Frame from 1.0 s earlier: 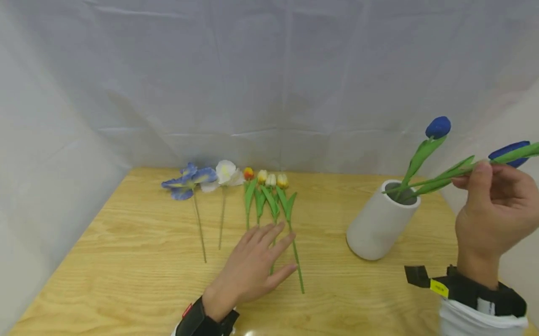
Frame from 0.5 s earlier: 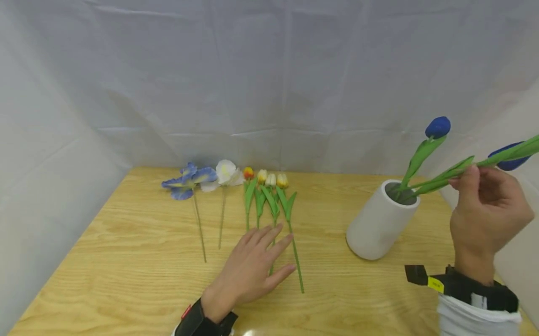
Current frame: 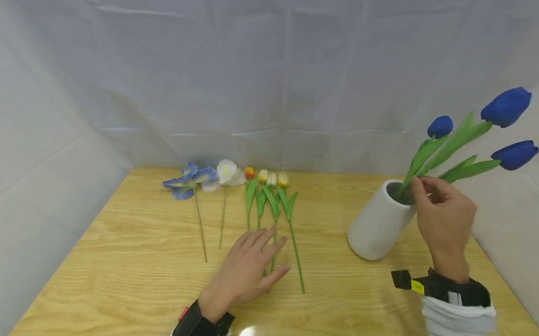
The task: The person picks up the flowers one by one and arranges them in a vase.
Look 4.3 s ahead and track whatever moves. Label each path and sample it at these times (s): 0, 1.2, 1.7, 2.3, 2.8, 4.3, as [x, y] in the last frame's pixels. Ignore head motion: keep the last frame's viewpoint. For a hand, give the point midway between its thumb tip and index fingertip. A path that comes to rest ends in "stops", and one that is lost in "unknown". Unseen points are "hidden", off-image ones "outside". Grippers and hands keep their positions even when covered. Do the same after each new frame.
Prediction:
blue tulip: [451, 147] [413, 149] [401, 159] [402, 165] stops
left hand: [280, 249] [272, 249] [270, 249] [266, 249] [260, 247] [254, 246]
right hand: [404, 179] [388, 190] [387, 193] [390, 189] [342, 204] [292, 227]

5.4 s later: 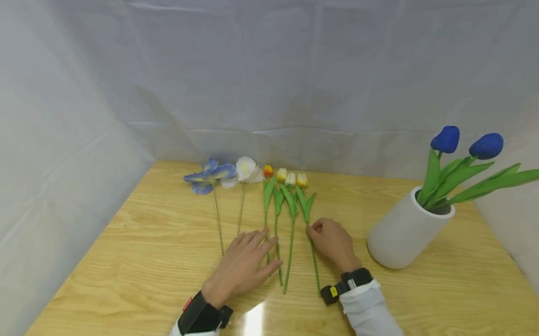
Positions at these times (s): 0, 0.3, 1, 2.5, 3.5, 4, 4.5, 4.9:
pale yellow tulip: [307, 222] [307, 222] [311, 223] [375, 172] [523, 165] outside outside [520, 165]
left hand: [272, 247] [272, 247] [272, 248] [288, 247] [297, 249] stops
right hand: [301, 228] [301, 227] [304, 229] [358, 189] [490, 166] [535, 161] [537, 163] [471, 179]

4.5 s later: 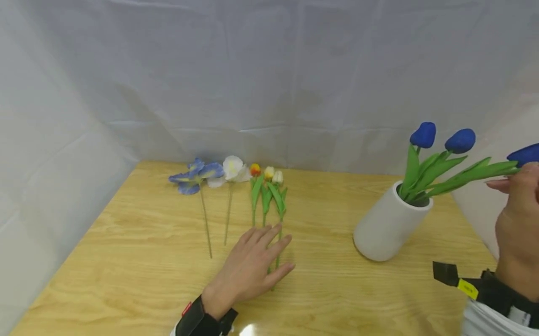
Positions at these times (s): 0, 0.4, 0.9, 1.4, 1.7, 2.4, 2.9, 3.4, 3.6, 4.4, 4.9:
pale yellow tulip: [515, 172] [489, 159] [429, 151] [412, 153] [409, 157] [409, 170] stops
left hand: [285, 248] [283, 249] [278, 249] [277, 250] [277, 250] [275, 250] [272, 249] [264, 245] [260, 244] [252, 242] [248, 240]
right hand: [504, 157] [447, 174] [399, 185] [390, 188] [389, 191] [395, 191] [384, 189] [330, 203] [315, 209] [292, 220] [280, 223]

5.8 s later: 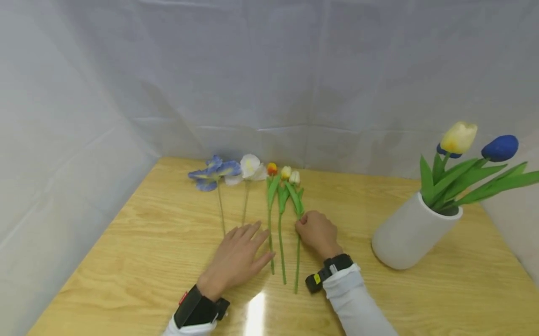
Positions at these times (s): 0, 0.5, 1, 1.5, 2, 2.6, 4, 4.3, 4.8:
cream white tulip: [301, 218] [301, 218] [306, 211] [314, 203] [352, 187] [446, 168] outside outside [491, 168]
left hand: [265, 240] [264, 241] [265, 241] [268, 241] [278, 241] [289, 243] [304, 246] [303, 247] [297, 246]
right hand: [293, 226] [293, 223] [297, 215] [305, 209] [337, 196] [421, 183] outside outside [453, 187]

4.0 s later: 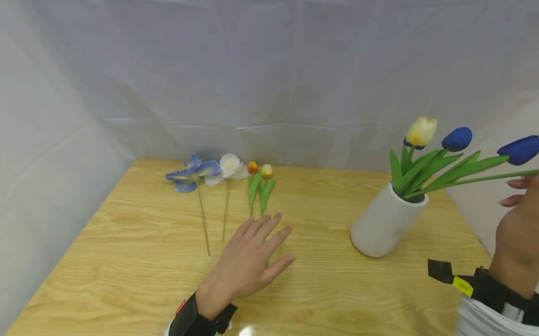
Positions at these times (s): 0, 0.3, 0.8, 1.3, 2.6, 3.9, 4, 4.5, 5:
cream white tulip: [529, 173] [513, 165] [450, 158] [430, 158] [413, 174] stops
left hand: [285, 241] [284, 242] [278, 241] [273, 241] unknown
right hand: [530, 161] [491, 161] [419, 177] [400, 182] [393, 188] [318, 204] [311, 205] [286, 211] [265, 214]

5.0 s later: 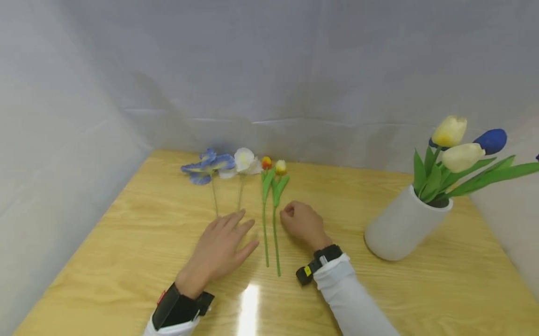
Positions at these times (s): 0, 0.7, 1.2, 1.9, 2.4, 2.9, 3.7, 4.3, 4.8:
pale yellow tulip: [275, 207] [276, 206] [280, 207] [295, 196] [318, 173] [342, 165] [451, 147] outside outside
left hand: [250, 230] [249, 232] [249, 234] [252, 235] [260, 236] [270, 237] [287, 239] [290, 240] [292, 241]
right hand: [277, 211] [270, 213] [275, 214] [287, 196] [307, 179] [328, 175] [418, 163] [520, 147] outside

